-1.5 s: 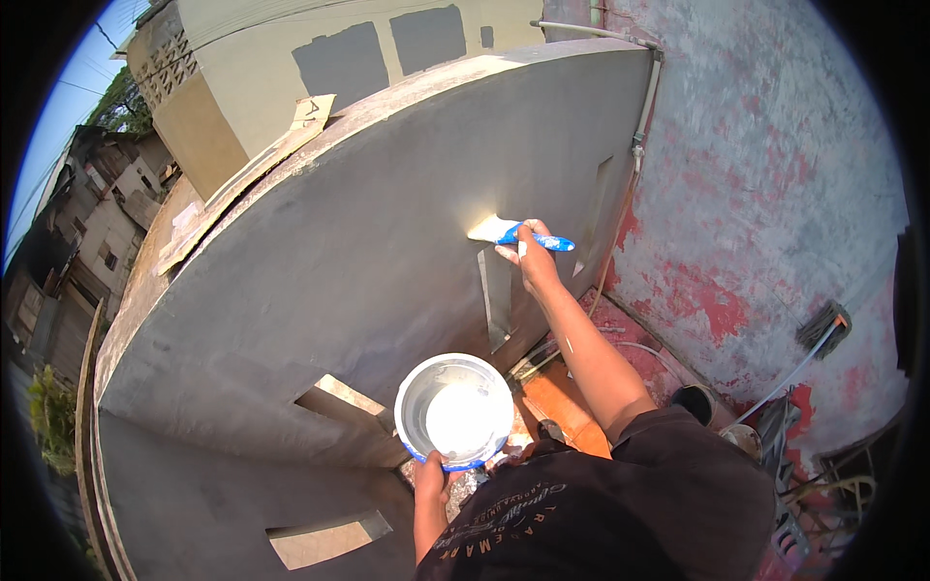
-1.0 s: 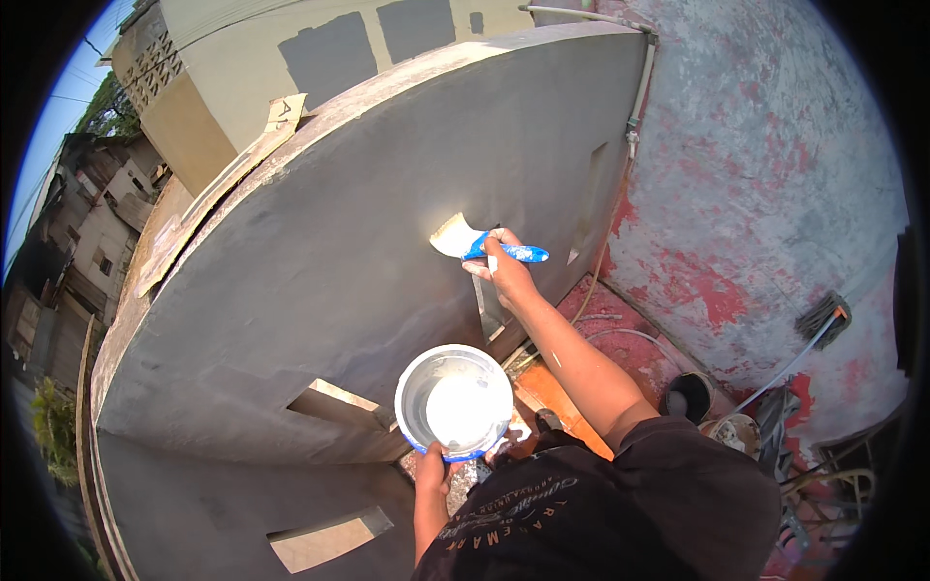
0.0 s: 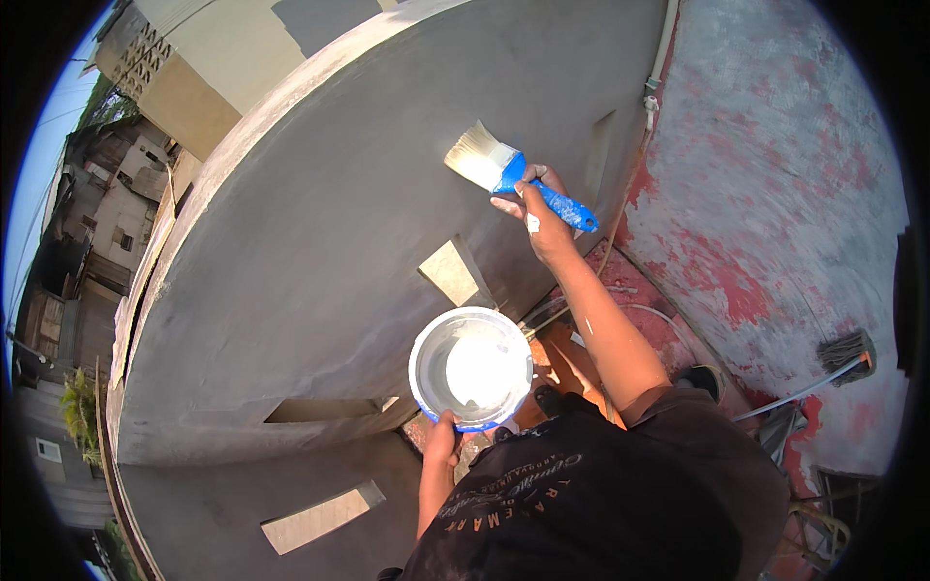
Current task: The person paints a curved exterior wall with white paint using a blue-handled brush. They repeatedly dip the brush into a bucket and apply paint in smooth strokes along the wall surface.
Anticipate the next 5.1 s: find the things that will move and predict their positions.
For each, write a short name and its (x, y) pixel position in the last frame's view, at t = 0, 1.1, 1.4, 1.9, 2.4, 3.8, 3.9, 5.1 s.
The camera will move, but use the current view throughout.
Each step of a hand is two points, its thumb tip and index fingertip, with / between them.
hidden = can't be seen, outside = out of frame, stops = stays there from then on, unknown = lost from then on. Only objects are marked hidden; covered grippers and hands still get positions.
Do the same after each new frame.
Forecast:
blue-handled paintbrush: (511, 171) (497, 161) (513, 190) (506, 47) (528, 129) (543, 36) (550, 56) (586, 106)
blue paint bucket: (471, 369) (461, 358) (456, 359) (465, 354) (457, 362) (472, 351) (473, 350) (483, 350)
left hand: (454, 415)/(455, 402) (459, 403)/(456, 392) (456, 405)/(452, 394) (458, 399)/(457, 389) (449, 406)/(450, 395) (461, 396)/(463, 384) (462, 396)/(464, 385) (475, 394)/(472, 382)
right hand: (521, 192)/(525, 184) (509, 180)/(505, 172) (516, 200)/(508, 198) (526, 60)/(504, 64) (538, 119)/(526, 127) (573, 19)/(553, 26) (577, 47)/(558, 53) (588, 93)/(575, 102)

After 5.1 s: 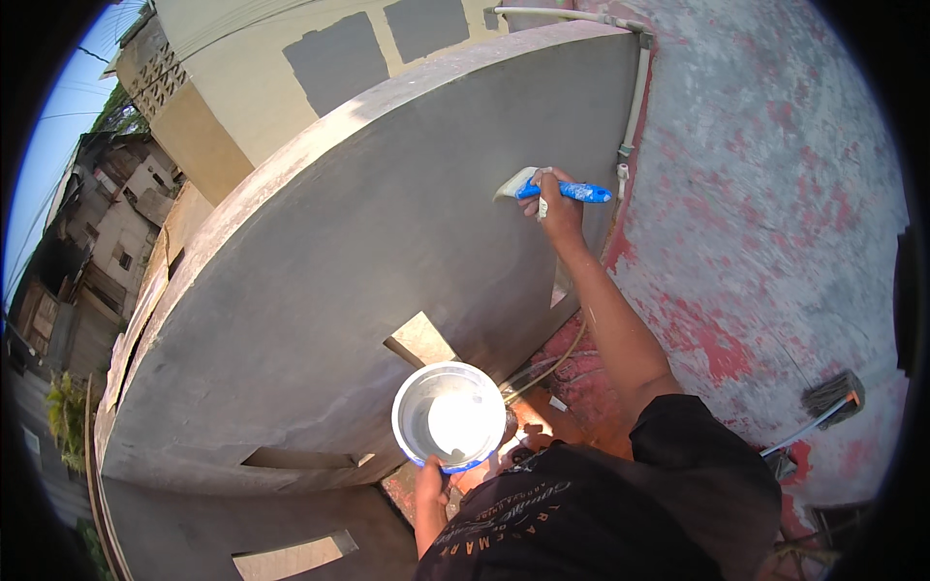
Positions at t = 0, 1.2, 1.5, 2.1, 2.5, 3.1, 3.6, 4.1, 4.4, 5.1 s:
blue-handled paintbrush: (543, 187) (506, 165) (541, 326) (492, 441) (434, 459) (454, 473) (482, 465) (577, 319) (572, 155) (477, 151)
blue paint bucket: (449, 417) (426, 430) (425, 432) (426, 446) (418, 459) (411, 464) (430, 452) (445, 431) (449, 415) (453, 400)
left hand: (439, 457)/(438, 446) (412, 468)/(415, 457) (409, 471)/(413, 461) (402, 483)/(402, 465) (397, 492)/(377, 464) (393, 496)/(373, 470) (419, 482)/(387, 461) (420, 464)/(404, 441) (429, 456)/(417, 435) (439, 440)/(430, 425)
right hand: (545, 175)/(533, 184) (524, 161)/(508, 163) (544, 315)/(535, 321) (491, 436)/(490, 428) (424, 459)/(430, 456) (450, 469)/(453, 469) (477, 462)/(483, 460) (591, 313)/(580, 305) (598, 162)/(582, 155) (504, 149)/(491, 146)

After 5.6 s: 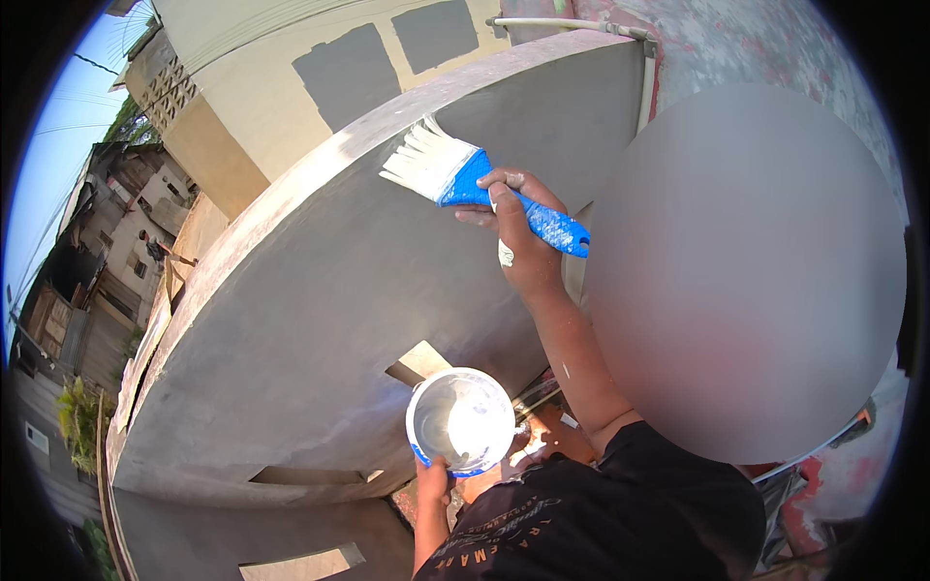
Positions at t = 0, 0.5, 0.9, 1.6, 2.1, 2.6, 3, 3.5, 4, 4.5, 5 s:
blue-handled paintbrush: (474, 183) (443, 203) (555, 193) (457, 208) (488, 247) (506, 274) (527, 283) (552, 184) (567, 115) (587, 209) (585, 230)
blue paint bucket: (459, 423) (462, 424) (458, 428) (461, 437) (454, 447) (449, 449) (476, 436) (524, 406) (530, 396) (531, 404) (552, 393)
left hand: (445, 461)/(433, 442) (445, 461)/(434, 442) (442, 465)/(431, 447) (437, 470)/(430, 453) (422, 473)/(420, 452) (420, 475)/(417, 454) (445, 462)/(443, 443) (499, 440)/(495, 424) (510, 434)/(504, 419) (513, 439)/(510, 428) (530, 428)/(526, 416)
right hand: (508, 181)/(492, 178) (471, 200)/(455, 196) (571, 188)/(560, 187) (484, 233)/(471, 230) (497, 247)/(490, 243) (514, 264)/(507, 264) (537, 268)/(529, 268) (572, 189)/(561, 189) (585, 132)/(571, 132) (595, 208)/(585, 209) (593, 228)/(584, 229)

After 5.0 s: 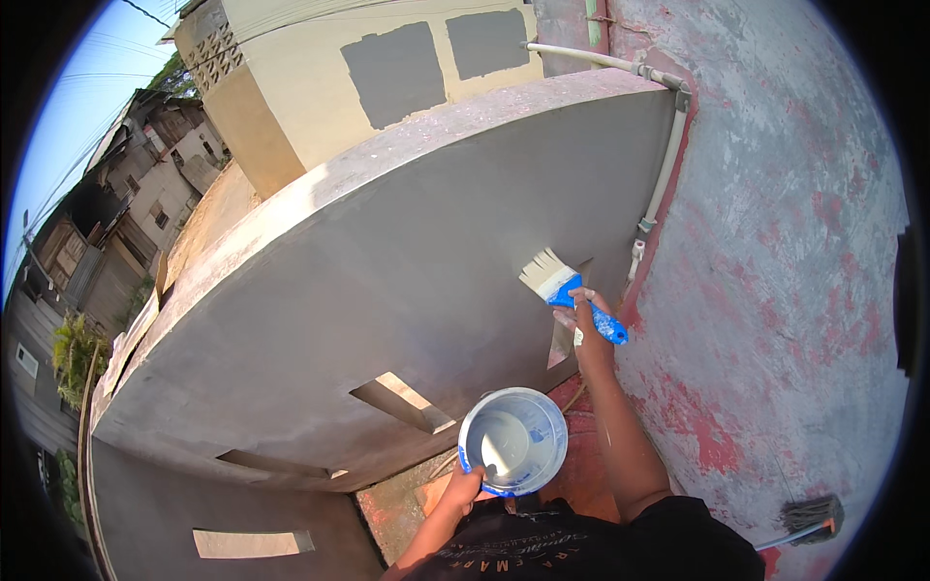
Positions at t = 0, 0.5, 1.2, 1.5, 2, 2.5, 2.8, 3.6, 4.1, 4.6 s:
blue-handled paintbrush: (570, 293) (577, 296) (573, 294) (606, 275) (626, 246) (628, 242) (629, 242) (625, 255) (628, 253) (575, 254)
blue paint bucket: (513, 442) (556, 433) (552, 408) (571, 393) (582, 389) (583, 393) (586, 381) (581, 402) (577, 391) (542, 416)
left hand: (482, 470)/(482, 457) (523, 443)/(518, 428) (528, 413)/(527, 395) (547, 409)/(543, 397) (566, 407)/(563, 397) (570, 410)/(563, 401) (570, 401)/(561, 392) (559, 424)/(555, 411) (552, 413)/(543, 400) (513, 438)/(515, 423)
right hand: (578, 294)/(569, 292) (590, 305)/(583, 305) (583, 302)/(576, 301) (614, 286)/(606, 284) (634, 262)/(628, 256) (635, 257)/(631, 248) (635, 257)/(631, 249) (637, 270)/(632, 267) (638, 259)/(631, 259) (591, 258)/(583, 255)

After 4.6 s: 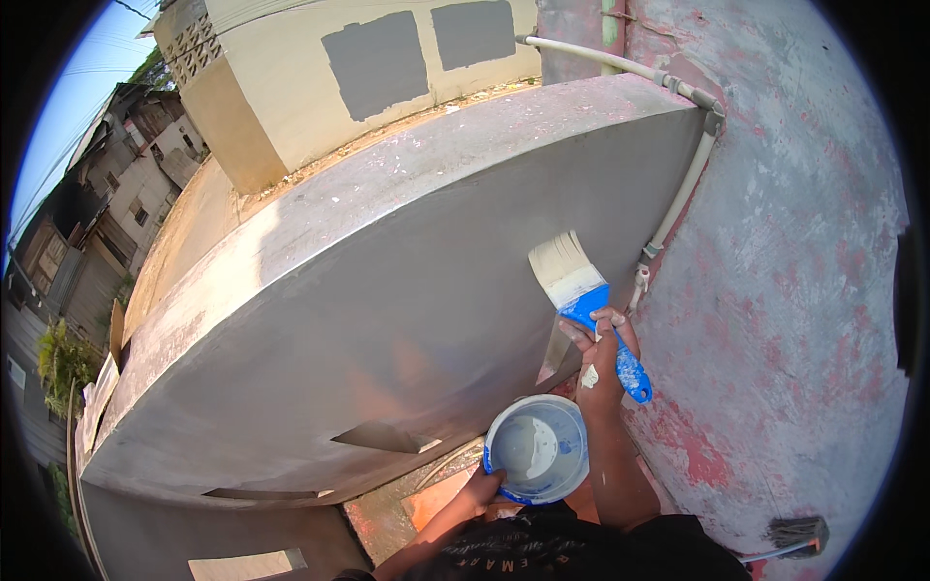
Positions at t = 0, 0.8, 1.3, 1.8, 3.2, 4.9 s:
blue-handled paintbrush: (589, 308) (601, 257) (591, 241) (474, 304) (514, 291) (481, 370)
blue paint bucket: (536, 449) (460, 483) (459, 481) (460, 481) (457, 476) (428, 483)
left hand: (506, 473)/(508, 455) (425, 508)/(431, 489) (422, 503)/(430, 486) (425, 505)/(432, 487) (421, 501)/(427, 481) (400, 514)/(408, 499)
right hand: (607, 315)/(597, 310) (618, 272)/(605, 261) (610, 239)/(595, 231) (496, 310)/(484, 298) (532, 302)/(519, 282) (503, 393)/(489, 371)

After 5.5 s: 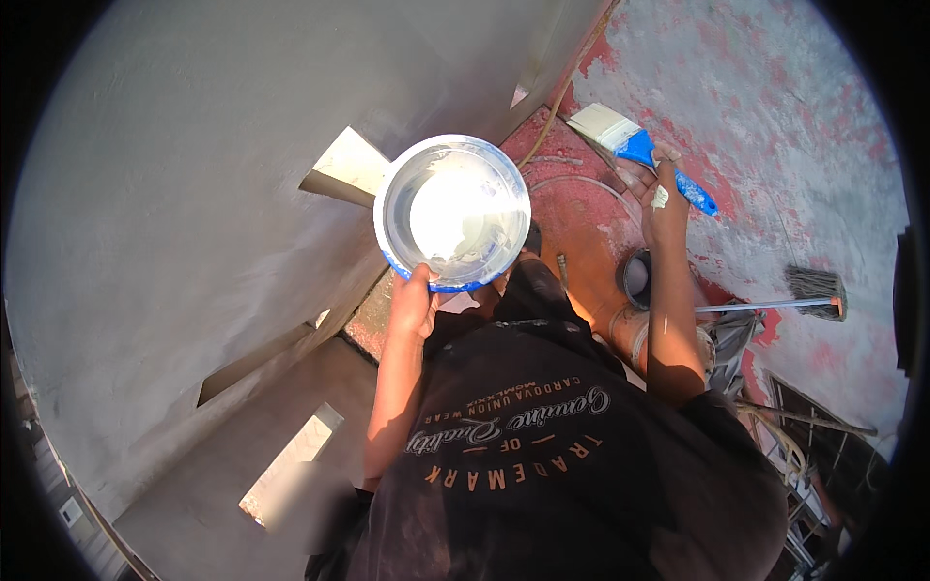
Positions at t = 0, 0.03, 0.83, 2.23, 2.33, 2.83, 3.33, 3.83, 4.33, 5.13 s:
blue-handled paintbrush: (639, 151) (646, 160) (564, 182) (640, 146) (647, 150) (673, 158) (649, 89) outside outside hidden
blue paint bucket: (452, 214) (452, 213) (548, 187) (567, 150) (564, 143) (559, 131) (532, 144) (508, 151) (511, 148) (522, 147)
left hand: (429, 268)/(435, 255) (430, 267)/(436, 254) (518, 235)/(508, 205) (559, 183)/(510, 172) (556, 176)/(511, 162) (550, 171)/(532, 156) (528, 187)/(526, 177) (509, 201)/(501, 187) (507, 198)/(501, 184) (510, 197)/(503, 179)
right hand: (657, 155)/(653, 145) (661, 163)/(657, 152) (556, 184)/(558, 176) (648, 157)/(636, 138) (663, 166)/(650, 149) (686, 169)/(679, 156) (678, 92)/(659, 90) outside outside unknown

